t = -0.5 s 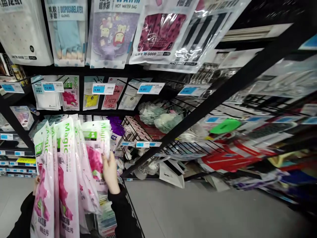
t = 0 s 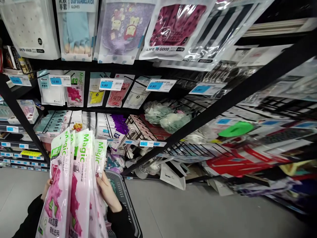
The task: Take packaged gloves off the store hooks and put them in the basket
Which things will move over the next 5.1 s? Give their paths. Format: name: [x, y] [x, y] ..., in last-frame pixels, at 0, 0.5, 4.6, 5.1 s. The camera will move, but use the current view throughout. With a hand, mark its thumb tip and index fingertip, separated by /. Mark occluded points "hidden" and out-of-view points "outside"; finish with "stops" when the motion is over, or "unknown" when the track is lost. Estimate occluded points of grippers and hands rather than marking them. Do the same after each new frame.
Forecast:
stack of pink Magic glove packs: [73, 185] [75, 190] [76, 199] [88, 192]
right hand: [96, 173]/[91, 162] [99, 177]/[101, 174] [81, 193]/[80, 193] [111, 186]/[114, 170]

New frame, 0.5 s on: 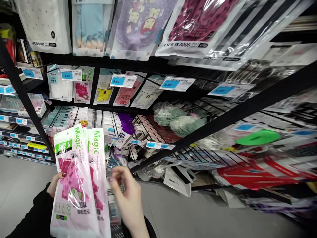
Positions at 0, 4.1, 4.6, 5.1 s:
stack of pink Magic glove packs: [79, 183] [81, 191] [93, 186] [88, 193]
left hand: [69, 174]/[73, 174] [68, 187]/[71, 185] [66, 184]/[70, 182] [62, 190]/[63, 193]
right hand: [104, 172]/[107, 169] [86, 186]/[84, 186] [117, 182]/[120, 167] [106, 199]/[111, 190]

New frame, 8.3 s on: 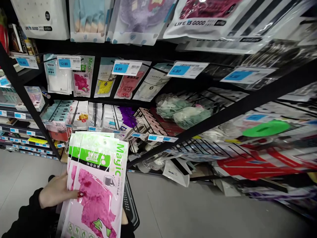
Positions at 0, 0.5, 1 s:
stack of pink Magic glove packs: [94, 188] [89, 190] [85, 193]
left hand: [80, 192]/[83, 180] [75, 190]/[81, 176] [71, 190]/[79, 175]

